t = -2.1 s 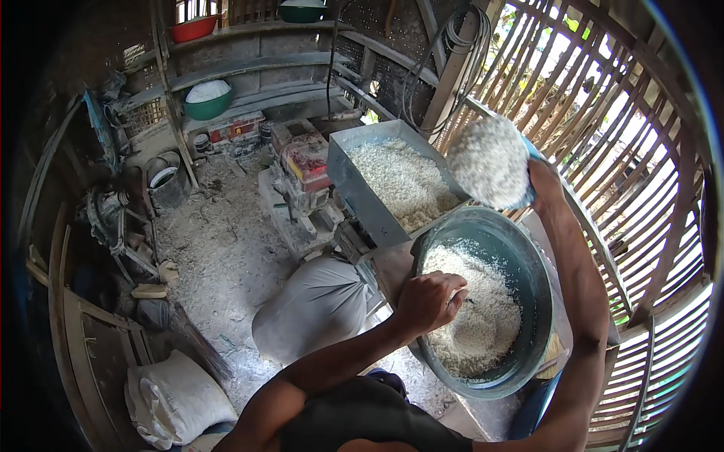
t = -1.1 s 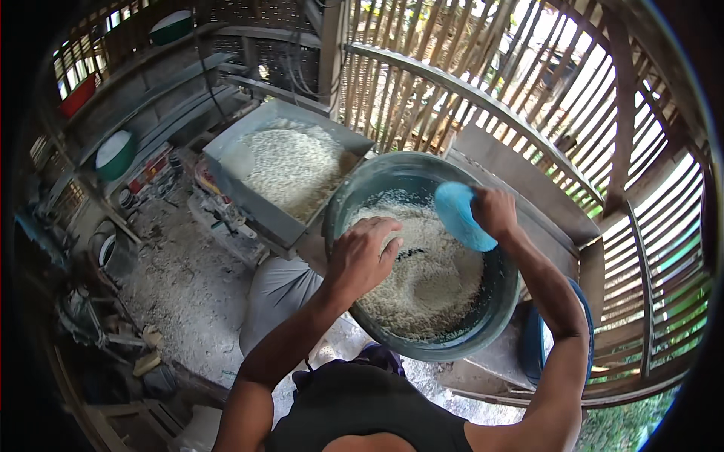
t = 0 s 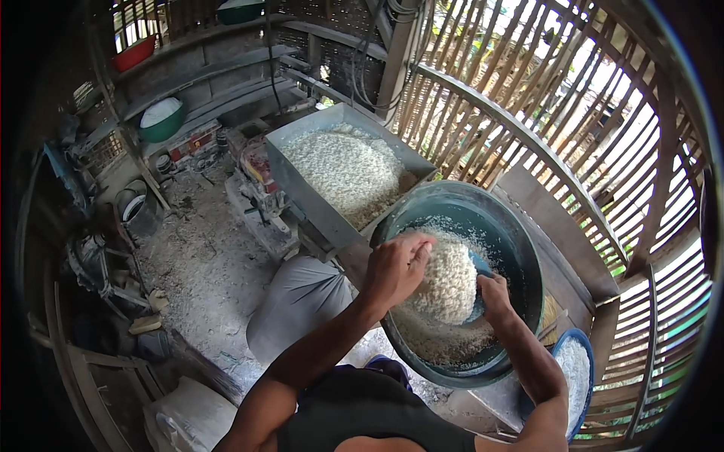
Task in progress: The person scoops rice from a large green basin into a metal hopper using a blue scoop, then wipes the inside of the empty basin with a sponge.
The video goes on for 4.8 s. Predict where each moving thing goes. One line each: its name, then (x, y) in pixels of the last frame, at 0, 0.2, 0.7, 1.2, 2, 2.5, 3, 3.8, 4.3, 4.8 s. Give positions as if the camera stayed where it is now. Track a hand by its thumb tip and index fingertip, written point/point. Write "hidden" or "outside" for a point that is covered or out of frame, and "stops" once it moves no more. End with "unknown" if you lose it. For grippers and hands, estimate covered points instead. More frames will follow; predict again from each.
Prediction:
blue plastic scoop: (458, 285) (472, 274) (459, 143) (370, 82) (485, 269) (492, 256) (437, 297) (490, 208) (420, 96) (418, 94)
left hand: (428, 246)/(430, 240) (419, 240)/(426, 231) (415, 238)/(421, 224) (426, 242)/(424, 227) (422, 264)/(433, 253) (424, 263)/(434, 251) (429, 258)/(436, 248) (423, 256)/(427, 253) (432, 260)/(431, 252) (434, 259)/(433, 250)
right hand: (474, 280)/(469, 275) (489, 271)/(484, 265) (483, 140)/(478, 136) (397, 76)/(389, 56) (500, 277)/(496, 271) (505, 250)/(503, 238) (433, 279)/(430, 282) (505, 203)/(495, 205) (441, 87)/(437, 78) (451, 80)/(446, 67)

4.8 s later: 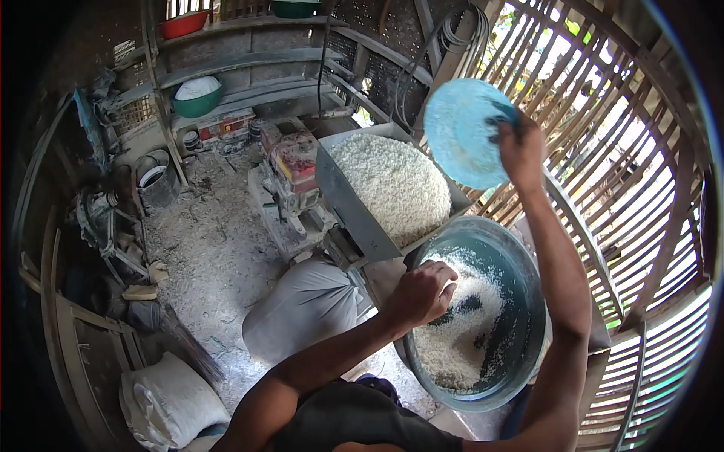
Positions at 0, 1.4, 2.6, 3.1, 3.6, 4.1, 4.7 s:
blue plastic scoop: (471, 133) (478, 355) stops
left hand: (454, 287)/(454, 279) (476, 310)/(466, 286) (441, 337)/(443, 329) (488, 382)/(491, 368) (476, 343)/(478, 321) (485, 376)/(495, 358) (467, 357)/(472, 345)
right hand: (501, 125)/(497, 112) (476, 341)/(482, 311) (449, 341)/(456, 331) (438, 348)/(447, 329) (464, 362)/(489, 323) (452, 349)/(465, 332) (471, 355)/(477, 336)

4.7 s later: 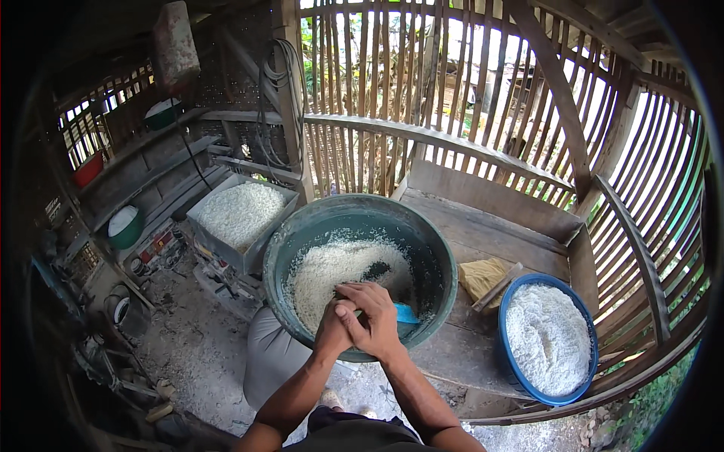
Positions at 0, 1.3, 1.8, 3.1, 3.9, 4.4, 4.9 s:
left hand: (367, 314)/(368, 302) (382, 302)/(381, 297) (386, 299)/(383, 288) (386, 295)/(380, 287) (385, 295)/(379, 289) (383, 293)/(379, 288) (353, 274)/(359, 255)
right hand: (344, 306)/(345, 290) (366, 295)/(366, 276) (388, 280)/(381, 268) (384, 281)/(378, 274) (384, 281)/(378, 276) (384, 282)/(377, 277) (363, 260)/(361, 244)

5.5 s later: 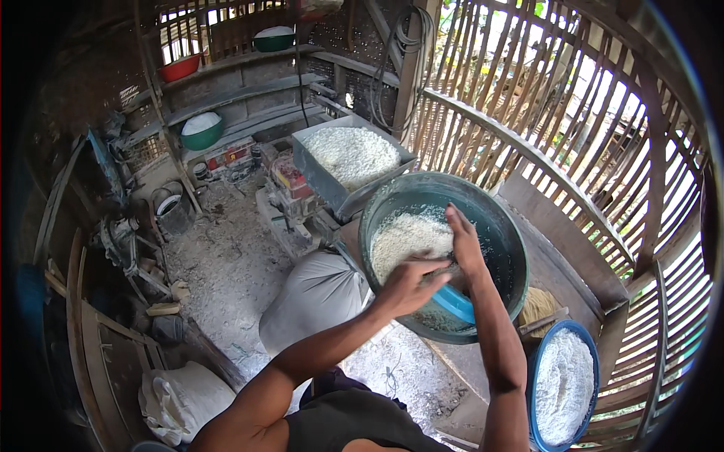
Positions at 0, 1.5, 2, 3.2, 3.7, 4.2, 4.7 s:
left hand: (441, 269)/(443, 258) (401, 280)/(390, 279) (406, 285)/(388, 288) (401, 228)/(404, 224) (400, 228)/(402, 224) (406, 228)/(408, 224) (425, 235)/(427, 225)
right hand: (450, 209)/(448, 203) (485, 292)/(492, 282) (444, 231)/(449, 238) (439, 247)/(441, 245) (441, 255)/(450, 251) (425, 250)/(431, 252) (455, 267)/(454, 263)

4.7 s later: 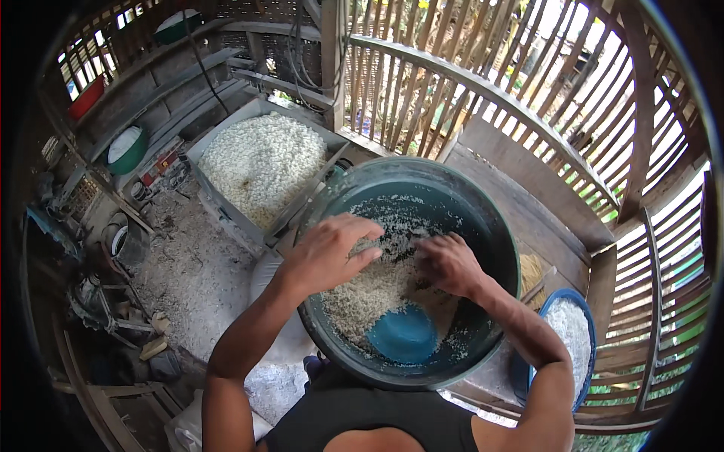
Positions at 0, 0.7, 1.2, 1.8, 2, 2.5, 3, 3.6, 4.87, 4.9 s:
blue plastic scoop: (403, 333) (403, 333) (403, 333) (403, 333) (400, 334) (406, 286) (443, 255) (352, 288) (307, 50) (299, 43)
large green basin: (407, 272) (407, 272) (407, 272) (407, 272) (407, 272) (407, 272) (401, 274) (386, 275) (395, 275) (393, 275)
left hand: (373, 248)/(374, 231) (350, 215)/(364, 229) (318, 212)/(349, 212) (343, 250)/(336, 228) (353, 255)/(348, 234) (354, 266)/(346, 234) (349, 284)/(348, 271) (324, 291)/(323, 290) (333, 247)/(326, 227) (332, 248)/(325, 229)
right hand: (420, 265)/(418, 256) (417, 245)/(398, 213) (395, 252)/(395, 214) (393, 340)/(394, 297) (383, 350)/(377, 309) (434, 276)/(421, 261) (459, 243)/(460, 232) (385, 273)/(377, 267) (334, 36)/(336, 32) (326, 34)/(326, 29)

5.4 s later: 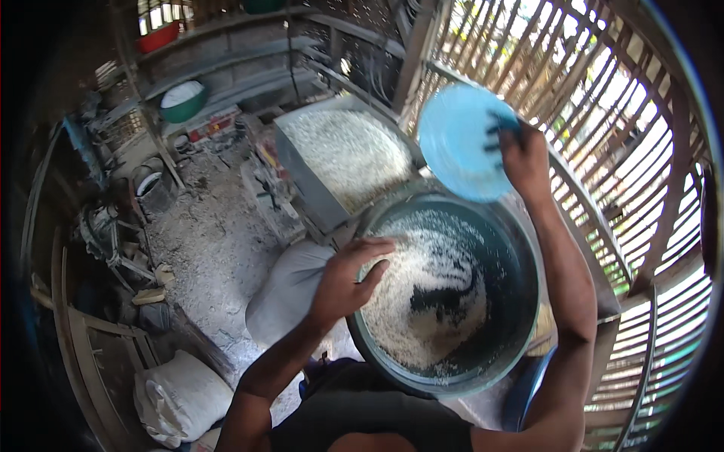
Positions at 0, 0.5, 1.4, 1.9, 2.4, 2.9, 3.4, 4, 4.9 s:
blue plastic scoop: (468, 142) (444, 343) (467, 263) (439, 132) (395, 73) (482, 162) (439, 338) (428, 348) (437, 326)
large green basin: (442, 293) (457, 286) (450, 289) (447, 289) (448, 290) (442, 289) (452, 288) (458, 297) (468, 307)
left hand: (387, 268)/(392, 252) (416, 311)/(388, 315) (394, 263)/(396, 240) (403, 260)/(385, 214) (405, 262)/(392, 223) (405, 281)/(411, 250) (412, 308)/(423, 285) (416, 341)/(429, 322) (431, 335)/(445, 319)
right hand: (497, 139)/(492, 135) (465, 335)/(461, 339) (485, 264)/(477, 264) (473, 130)/(464, 130) (421, 66)/(417, 49) (519, 176)/(511, 155) (463, 356)/(463, 326) (455, 356)/(457, 329) (455, 341)/(461, 316)

